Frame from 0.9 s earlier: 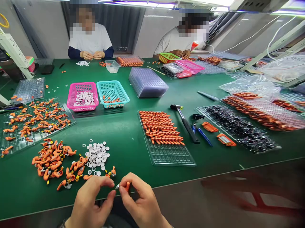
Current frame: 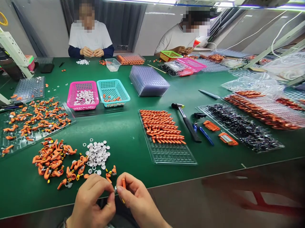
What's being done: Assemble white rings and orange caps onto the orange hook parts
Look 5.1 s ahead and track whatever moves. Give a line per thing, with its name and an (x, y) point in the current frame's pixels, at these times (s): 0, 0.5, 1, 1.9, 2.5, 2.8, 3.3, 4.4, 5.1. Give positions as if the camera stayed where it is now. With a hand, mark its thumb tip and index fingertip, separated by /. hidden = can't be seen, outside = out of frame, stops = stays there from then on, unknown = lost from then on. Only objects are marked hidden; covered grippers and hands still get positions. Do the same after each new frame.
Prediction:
orange hook part: (123, 184) (119, 187) (131, 182) (122, 185) (120, 187) (121, 187) (115, 175) (77, 138) (78, 136)
teal plastic basket: (113, 92) (113, 92) (113, 92) (113, 92) (113, 92) (113, 92) (113, 92) (128, 107) (126, 121)
white ring: (115, 189) (114, 195) (123, 189) hidden hidden hidden hidden hidden hidden
white round insert: hidden hidden (104, 167) (110, 187) (110, 189) (111, 190) (106, 180) hidden hidden
bunch of orange caps: (112, 99) (112, 99) (112, 99) (112, 99) (112, 99) (112, 99) (112, 99) (127, 119) (128, 136)
left hand: (108, 190)/(113, 198) (108, 194)/(110, 202) (101, 167)/(103, 168) (109, 189)/(113, 186) (110, 187)/(112, 189) (111, 194)/(111, 187) (102, 181)/(104, 171) (74, 142)/(76, 140) (76, 141)/(77, 139)
right hand: (115, 185)/(119, 192) (115, 194)/(119, 196) (124, 187)/(129, 191) (115, 187)/(119, 193) (113, 188)/(117, 194) (112, 191)/(116, 193) (105, 180)/(109, 181) (144, 118)/(143, 115) (156, 143)/(160, 130)

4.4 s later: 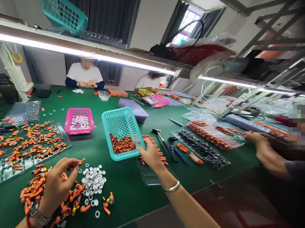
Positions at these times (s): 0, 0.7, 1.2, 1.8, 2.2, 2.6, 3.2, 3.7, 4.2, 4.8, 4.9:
orange hook part: (81, 162) (82, 161) (82, 162) (85, 167) (107, 198) (134, 222) (142, 201) (134, 210) (129, 216) stops
teal plastic basket: (123, 133) (125, 146) (118, 153) (109, 126) (112, 125) stops
white round insert: hidden hidden hidden hidden (102, 196) (125, 225) (133, 202) (125, 212) (122, 214) hidden hidden
orange round cap: hidden hidden hidden hidden hidden hidden hidden (121, 212) (119, 216) (120, 219) (122, 219)
bunch of orange caps: (122, 144) (126, 161) (119, 180) stops
left hand: (78, 167)/(80, 165) (80, 166)/(81, 164) (79, 167)/(81, 165) (80, 170)/(83, 166) (99, 199)/(103, 192) (122, 225)/(123, 220) (111, 181)/(115, 184) (123, 218)/(125, 208) (117, 221)/(122, 215) (116, 226)/(124, 219) outside/(126, 220)
right hand: (137, 144)/(136, 141) (150, 166)/(152, 154) (148, 172)/(144, 163) (118, 127)/(119, 123) (104, 206)/(103, 199) (128, 223)/outside (135, 201)/(137, 208) (127, 211)/(131, 216) (126, 214)/(128, 224) (124, 220)/(127, 225) (123, 222)/(125, 220)

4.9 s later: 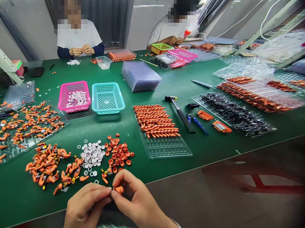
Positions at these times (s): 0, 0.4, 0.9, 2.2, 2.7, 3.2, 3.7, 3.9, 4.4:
orange hook part: (119, 189) (119, 193) (117, 190) (115, 198) (118, 197) (114, 198) (112, 192) (113, 195) (115, 198)
orange round cap: (111, 191) (110, 201) (109, 199) (106, 198) (105, 198) (105, 198) (106, 202) stops
left hand: (105, 198)/(113, 194) (106, 203)/(112, 201) (106, 203)/(112, 195) (101, 205)/(106, 198) (101, 203)/(104, 198) (101, 203)/(105, 198) (100, 207)/(106, 203) (102, 209)/(107, 204) (104, 208)/(109, 205)
right hand: (111, 194)/(114, 192) (108, 202)/(113, 200) (110, 200)/(111, 196) (110, 198)/(109, 202) (112, 195)/(114, 203) (109, 197)/(112, 205) (103, 208)/(110, 196) (103, 211)/(107, 206) (105, 205)/(111, 204)

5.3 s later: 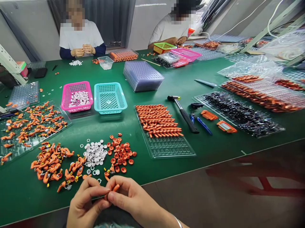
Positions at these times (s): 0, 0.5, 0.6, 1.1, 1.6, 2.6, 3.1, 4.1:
orange hook part: (115, 189) (111, 199) (110, 200) (111, 203) stops
orange round cap: (107, 197) (110, 201) stops
left hand: (107, 201)/(108, 193) (108, 204)/(108, 194) (109, 205)/(109, 194) (103, 206)/(110, 202) (103, 208)/(109, 204) (101, 204)/(107, 202) unknown
right hand: (108, 198)/(108, 198) (114, 207)/(111, 191) (114, 206)/(113, 191) (112, 207)/(111, 197) (111, 210)/(113, 201) (111, 207)/(111, 198) (110, 207)/(112, 199) (113, 205)/(112, 199)

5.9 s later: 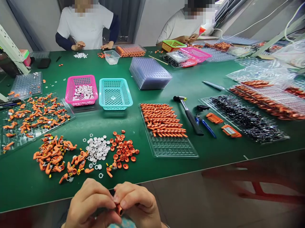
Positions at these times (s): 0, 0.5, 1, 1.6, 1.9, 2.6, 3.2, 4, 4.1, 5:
orange hook part: (119, 208) (116, 202) (112, 192) (112, 190) (113, 188) (114, 189) (113, 188) (114, 188) (114, 188) (112, 191)
orange round cap: (120, 211) (117, 209) (111, 197) (120, 187) (121, 185) (121, 192) (115, 179) hidden hidden (118, 193)
left hand: (122, 216)/(116, 212) (117, 202)/(123, 197) (111, 189)/(117, 185) (109, 184)/(107, 185) (114, 191)/(110, 193) (117, 189)/(112, 192) (117, 187)/(110, 191) (117, 187)/(111, 191) (116, 186)/(111, 190) (117, 193)/(119, 189)
right hand: (121, 207)/(122, 209) (115, 202)/(117, 200) (116, 193)/(114, 189) (113, 198)/(112, 185) (113, 196)/(114, 184) (115, 195)/(124, 190) (114, 195)/(113, 186) (113, 194)/(112, 183) (113, 195)/(112, 184) (114, 198)/(112, 189)

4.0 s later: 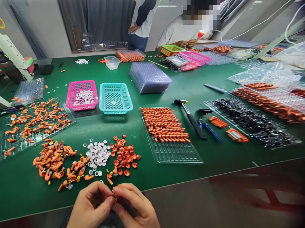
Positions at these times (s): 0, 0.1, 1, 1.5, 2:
left hand: (117, 197)/(111, 200) (116, 195)/(111, 199) (117, 203)/(119, 198) (109, 204)/(118, 199) (108, 200)/(114, 201)
right hand: (114, 204)/(113, 191) (114, 204)/(112, 192) (115, 208)/(112, 199) (116, 202)/(114, 202) (117, 204)/(113, 202)

